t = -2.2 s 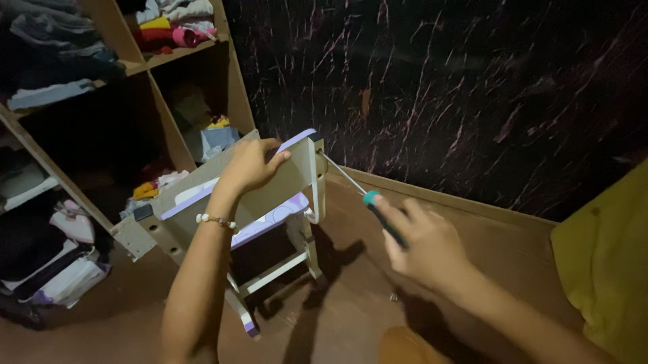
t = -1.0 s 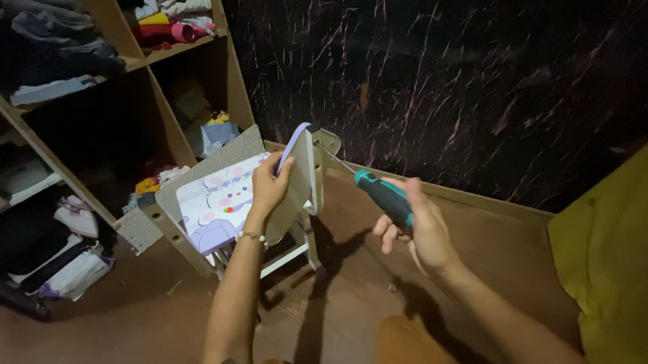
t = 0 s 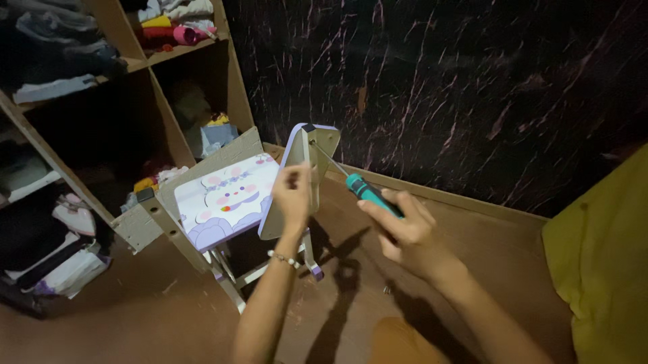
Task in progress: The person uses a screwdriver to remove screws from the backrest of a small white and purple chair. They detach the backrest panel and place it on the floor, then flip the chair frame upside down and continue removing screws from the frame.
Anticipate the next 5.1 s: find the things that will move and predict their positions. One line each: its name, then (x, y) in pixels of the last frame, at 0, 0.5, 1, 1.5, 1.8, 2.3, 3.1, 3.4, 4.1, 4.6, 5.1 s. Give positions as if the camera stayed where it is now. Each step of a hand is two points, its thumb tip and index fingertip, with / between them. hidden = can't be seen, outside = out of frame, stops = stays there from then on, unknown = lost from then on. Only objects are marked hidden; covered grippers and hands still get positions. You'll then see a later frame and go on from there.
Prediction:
teal and black screwdriver: (356, 184) (348, 190) stops
left hand: (307, 164)/(307, 166) (323, 158)/(330, 160) (322, 159)/(331, 160) (316, 158)/(326, 156) (315, 154)/(326, 151) (308, 145)/(314, 140) (302, 145)/(310, 140) (305, 150)/(315, 151) (304, 150)/(314, 151) (305, 154)/(318, 149) (306, 158)/(307, 153)
right hand: (381, 225)/(365, 201) (355, 231)/(369, 194) (358, 229)/(366, 197) (357, 233)/(359, 202) (351, 236)/(370, 197) (356, 231)/(364, 196) (353, 231)/(372, 196) (366, 242)/(343, 220) (357, 230)/(369, 197) (356, 231)/(363, 204) (354, 227)/(375, 200)

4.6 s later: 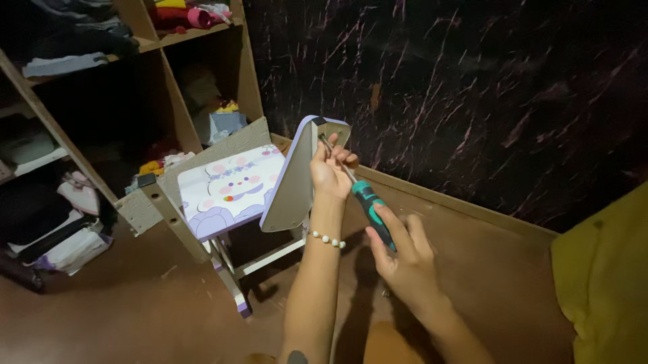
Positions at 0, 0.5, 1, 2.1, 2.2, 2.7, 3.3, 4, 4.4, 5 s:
teal and black screwdriver: (361, 189) (359, 188) (362, 186) (376, 189) (375, 189) (371, 191) (385, 186) (367, 274) (373, 302) (376, 298)
purple-edged backrest panel: (298, 174) (298, 174) (305, 172) (310, 173) (309, 172) (309, 173) (310, 173) (311, 175) (308, 199) (306, 194)
left hand: (318, 146)/(332, 142) (320, 150)/(321, 145) (322, 151)/(299, 131) (321, 152)/(304, 130) (321, 152)/(304, 129) (321, 153)/(303, 130) (321, 153)/(303, 131) (323, 167)/(304, 146) (313, 184)/(297, 159) (303, 165)/(294, 154)
right hand: (370, 230)/(380, 203) (369, 226)/(394, 199) (367, 228)/(401, 193) (375, 229)/(407, 188) (376, 227)/(404, 190) (370, 235)/(375, 204) (400, 229)/(400, 189) (364, 288)/(370, 292) (368, 318)/(378, 317) (365, 275)/(374, 268)

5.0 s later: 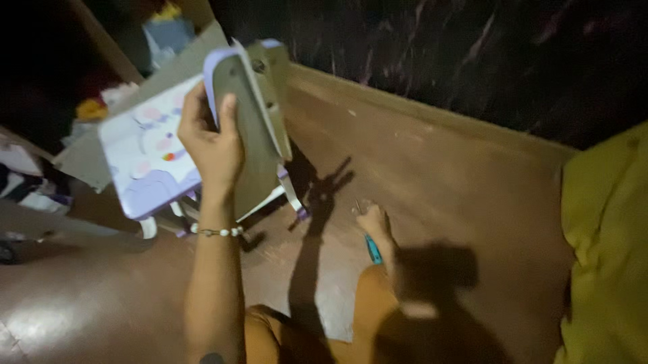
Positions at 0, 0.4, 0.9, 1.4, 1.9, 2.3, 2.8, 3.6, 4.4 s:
purple-edged backrest panel: (246, 136) (191, 166) (197, 270) (213, 278) (239, 279) (290, 269) (304, 261) (345, 208) (374, 211)
metal screw: (258, 67) (258, 67) (225, 41) (275, 76) (320, 108) hidden hidden hidden hidden
left hand: (232, 94)/(215, 75) (189, 118)/(173, 104) (198, 228)/(186, 216) (213, 249)/(203, 238) (235, 249)/(223, 236) (274, 254)/(265, 244) (279, 255)/(269, 248) (301, 213)/(294, 211) (337, 189)/(335, 191)
right hand: (353, 209)/(364, 201) (305, 127)/(308, 112) (236, 45)/(246, 36) (249, 49)/(243, 42) (324, 115)/(328, 113) (386, 213)/(387, 211) (378, 242)/(380, 242) (372, 238)/(378, 232) (414, 231)/(415, 230)

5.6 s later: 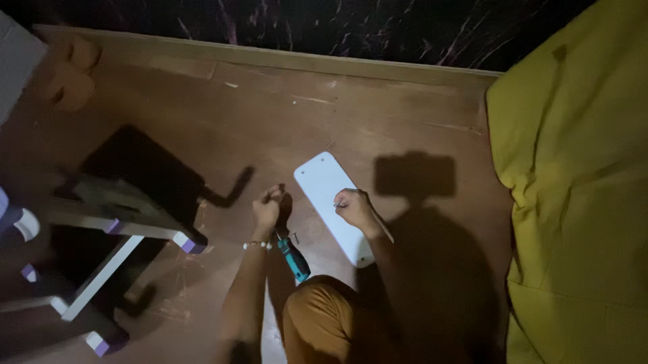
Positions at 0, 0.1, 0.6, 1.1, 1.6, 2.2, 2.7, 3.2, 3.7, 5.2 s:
white and purple chair frame: (66, 248) (66, 248) (66, 248) (66, 248) (66, 248) (66, 248) (66, 248) (66, 248) (66, 248) (31, 239)
bunch of metal screws: (339, 204) (340, 203) (335, 202) (335, 202) (332, 201) (333, 198) (331, 202) (322, 206) stops
metal screw: (296, 239) (296, 239) (312, 217) (329, 207) (326, 215) (327, 207) (325, 208) hidden hidden hidden
left hand: (281, 196)/(285, 191) (294, 213)/(295, 209) (316, 223)/(311, 219) (329, 214)/(326, 199) (324, 220)/(323, 203) (325, 212)/(321, 207) (325, 217)/(319, 208) (246, 284)/(246, 277) outside outside
right hand: (339, 207)/(337, 201) (339, 206)/(337, 201) (355, 199)/(353, 194) (350, 203)/(355, 186) (345, 190)/(351, 182) (344, 197)/(341, 189) (345, 200)/(341, 193) (243, 220)/(243, 203) outside/(4, 157) outside

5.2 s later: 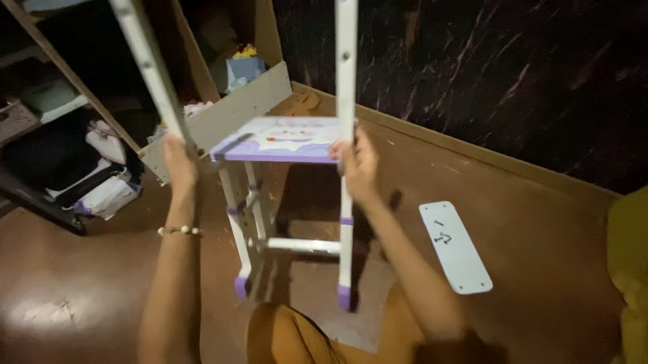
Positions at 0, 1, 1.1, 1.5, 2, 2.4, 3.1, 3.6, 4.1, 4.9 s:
teal and black screwdriver: (403, 256) (403, 256) (403, 256) (403, 256) (403, 256) (403, 256) (403, 256) (402, 256) (436, 205) (329, 242)
white and purple chair frame: (283, 177) (301, 186) (303, 183) (309, 188) (309, 191) (308, 191) (285, 202) (296, 209) (308, 195) (308, 194)
left hand: (168, 132)/(188, 135) (253, 234)/(252, 230) (255, 230)/(254, 226) (265, 227)/(266, 233) (271, 229)/(271, 235) (272, 226)/(274, 230) (284, 246)/(284, 247) (321, 237)/(314, 249) (367, 229)/(364, 230) (291, 236)/(295, 233)
right hand: (342, 143)/(340, 129) (364, 203)/(379, 187) (353, 237)/(358, 220) (360, 226)/(359, 226) (361, 221)/(360, 221) (359, 215)/(359, 218) (403, 254)/(411, 244) (400, 268)/(409, 265) (441, 232)/(447, 212) (347, 255)/(344, 237)

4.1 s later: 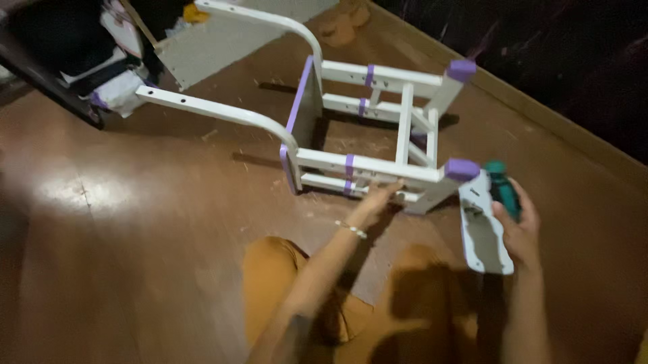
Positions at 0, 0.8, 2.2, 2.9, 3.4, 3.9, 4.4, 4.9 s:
teal and black screwdriver: (496, 172) (354, 185) (356, 181) (354, 182) (398, 207) (430, 215) (421, 220) (450, 210)
left hand: (403, 182)/(396, 180) (314, 171)/(318, 168) (314, 173)/(317, 169) (311, 173)/(314, 171) (354, 202)/(354, 201) (406, 182)/(401, 158) (389, 195)/(383, 172) (301, 152)/(269, 136)
right hand: (493, 205)/(505, 182) (374, 205)/(374, 185) (378, 196)/(390, 183) (378, 196)/(386, 189) (411, 221)/(416, 207) (440, 229)/(445, 217) (433, 235)/(439, 219) (465, 230)/(470, 213)

